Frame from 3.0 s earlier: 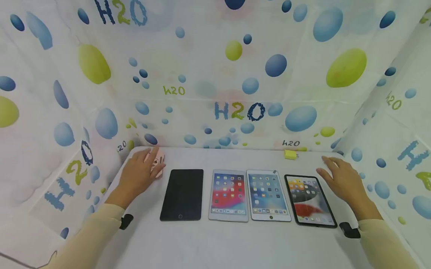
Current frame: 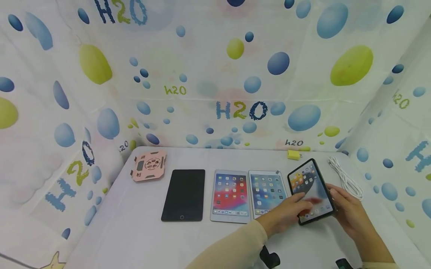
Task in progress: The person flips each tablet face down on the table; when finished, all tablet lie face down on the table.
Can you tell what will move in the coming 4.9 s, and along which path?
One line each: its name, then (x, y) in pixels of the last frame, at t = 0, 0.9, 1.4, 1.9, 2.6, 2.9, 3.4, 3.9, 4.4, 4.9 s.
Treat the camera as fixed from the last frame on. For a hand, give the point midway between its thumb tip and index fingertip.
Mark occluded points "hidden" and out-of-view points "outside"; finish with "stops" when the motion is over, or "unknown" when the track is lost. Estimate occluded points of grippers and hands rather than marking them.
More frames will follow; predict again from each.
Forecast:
gray tablet with thin black bezel: (312, 191) (301, 189) (299, 185) (310, 188) (312, 193) (310, 196) stops
left hand: (304, 200) (300, 189) (292, 190) (297, 196) (295, 196) (294, 197) (297, 199) (293, 197) (272, 185) (253, 184)

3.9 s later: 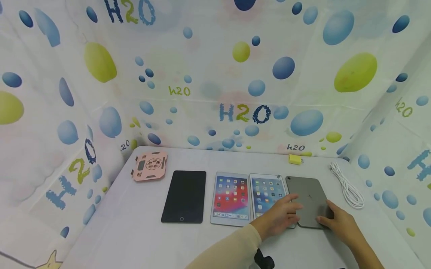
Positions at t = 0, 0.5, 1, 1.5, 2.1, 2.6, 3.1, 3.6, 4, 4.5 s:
gold tablet with blue wallpaper: (271, 200) (271, 200) (271, 200) (271, 200) (271, 200) (272, 199) (272, 193) (267, 192) (269, 194) (274, 190)
left hand: (295, 201) (273, 188) (255, 187) (255, 188) (256, 188) (258, 189) (260, 189) (265, 186) (263, 182) (260, 185)
right hand: (315, 208) (311, 205) (284, 192) (280, 192) (280, 192) (284, 189) (280, 187) (272, 185) (263, 186) (265, 190)

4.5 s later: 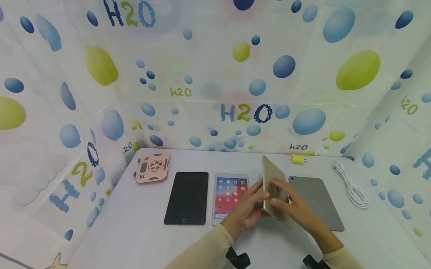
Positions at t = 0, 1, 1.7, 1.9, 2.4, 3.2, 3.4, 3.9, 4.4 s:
gold tablet with blue wallpaper: (277, 191) (277, 193) (276, 198) stops
left hand: (262, 185) (259, 189) (255, 193) (255, 193) (259, 193) (239, 190) (222, 189) (211, 198) (213, 201)
right hand: (267, 190) (280, 193) (279, 196) (278, 196) (277, 199) (276, 195) (270, 193) (251, 186) (246, 186)

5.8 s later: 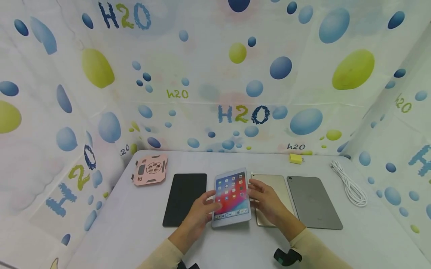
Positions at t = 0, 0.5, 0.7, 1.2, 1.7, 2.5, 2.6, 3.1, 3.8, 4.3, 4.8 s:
left hand: (212, 197) (216, 196) (219, 194) (227, 193) (223, 191) (214, 193) (214, 193) (211, 197) (208, 199) (211, 200) (216, 201)
right hand: (243, 185) (240, 183) (239, 181) (231, 180) (223, 183) (236, 184) (237, 185) (237, 186) (235, 188) stops

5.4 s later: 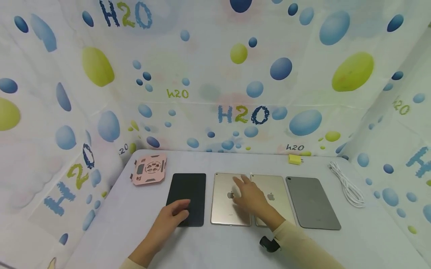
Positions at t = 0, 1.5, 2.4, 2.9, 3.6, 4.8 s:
dark gray tablet with black screen: (185, 200) (188, 192) (185, 192) (184, 189) (186, 193) (186, 195)
left hand: (185, 205) (166, 195) (177, 196) (173, 190) (169, 195) (161, 204)
right hand: (229, 188) (194, 184) (184, 178) (176, 182) (173, 191) (193, 184)

